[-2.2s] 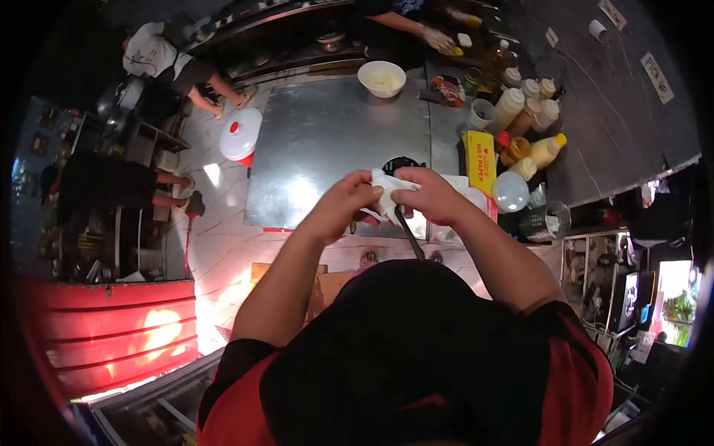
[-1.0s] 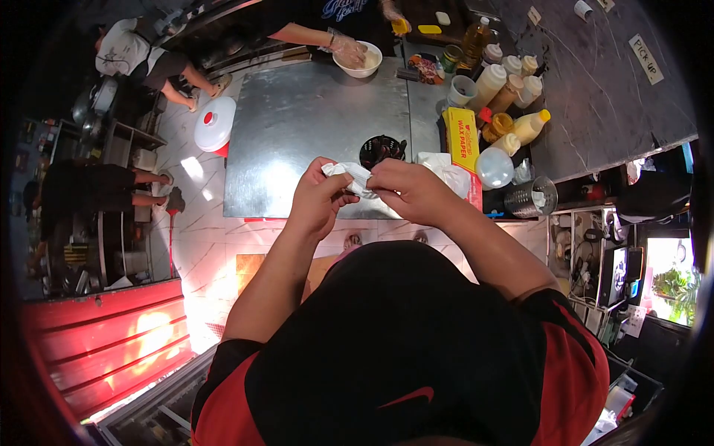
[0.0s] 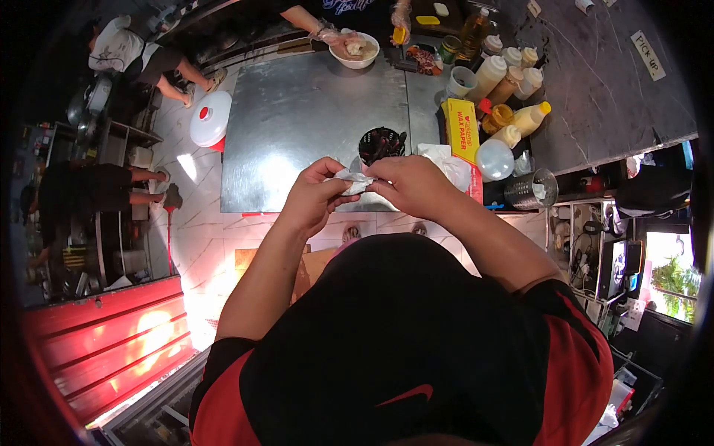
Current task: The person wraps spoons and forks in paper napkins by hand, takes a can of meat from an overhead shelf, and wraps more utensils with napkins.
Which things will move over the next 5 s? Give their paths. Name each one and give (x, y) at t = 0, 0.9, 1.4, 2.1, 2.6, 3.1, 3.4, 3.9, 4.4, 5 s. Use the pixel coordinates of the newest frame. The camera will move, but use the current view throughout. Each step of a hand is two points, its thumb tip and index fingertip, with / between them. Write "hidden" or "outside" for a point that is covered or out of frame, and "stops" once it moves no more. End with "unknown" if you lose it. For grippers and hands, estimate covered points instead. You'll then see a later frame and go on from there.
napkin-wrapped spoon and fork: (357, 183) (351, 169) (350, 172) (329, 183) (302, 205) (286, 220) (271, 234) (296, 220) (300, 221) (297, 227)
left hand: (347, 180)/(344, 172) (349, 177)/(340, 176) (337, 169)/(334, 166) (323, 183)/(321, 177) (298, 202)/(301, 191) (296, 243)/(311, 206) (298, 242)/(305, 247) (304, 230)/(311, 227) (301, 236)/(303, 230) (307, 235)/(306, 233)
right hand: (373, 190)/(370, 174) (363, 166)/(366, 167) (362, 172)/(362, 164) (340, 193)/(352, 192) (319, 205)/(331, 220) (318, 222)/(316, 219) (309, 227)/(305, 217) (305, 223)/(311, 216) (301, 221)/(316, 226) (308, 226)/(316, 227)

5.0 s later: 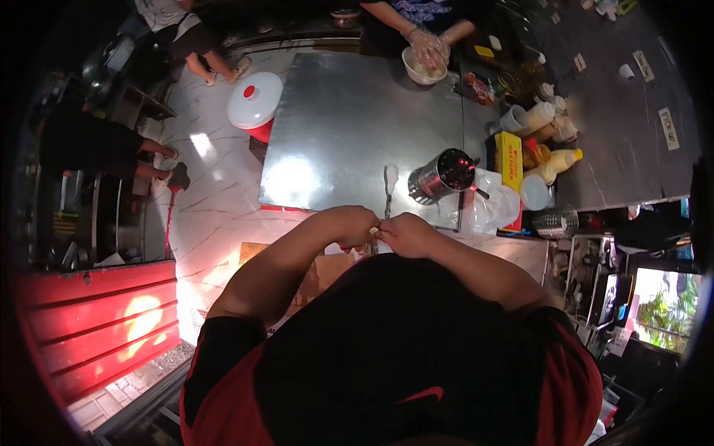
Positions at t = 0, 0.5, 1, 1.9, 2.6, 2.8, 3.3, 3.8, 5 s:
napkin-wrapped spoon and fork: (374, 232) (397, 211) (398, 213) (399, 193) (408, 187) stops
white paper napkin: (495, 205) (495, 205) (495, 205) (495, 205) (495, 205) (495, 205) (500, 206) (504, 210) (531, 203)
left hand: (379, 241)/(373, 238) (388, 201)/(386, 202) (396, 192)/(394, 199) (348, 231)/(348, 235) (380, 229)/(379, 231) (424, 219)/(419, 220) (471, 232)/(464, 225) (492, 234)/(484, 193) (516, 194)/(504, 194)
right hand: (380, 232)/(383, 235) (398, 202)/(394, 214) (398, 218)/(396, 223) (391, 204)/(395, 209) (504, 221)/(502, 234) (511, 208)/(508, 222) (506, 206)/(501, 210) (513, 204)/(505, 203) (543, 199)/(538, 202)

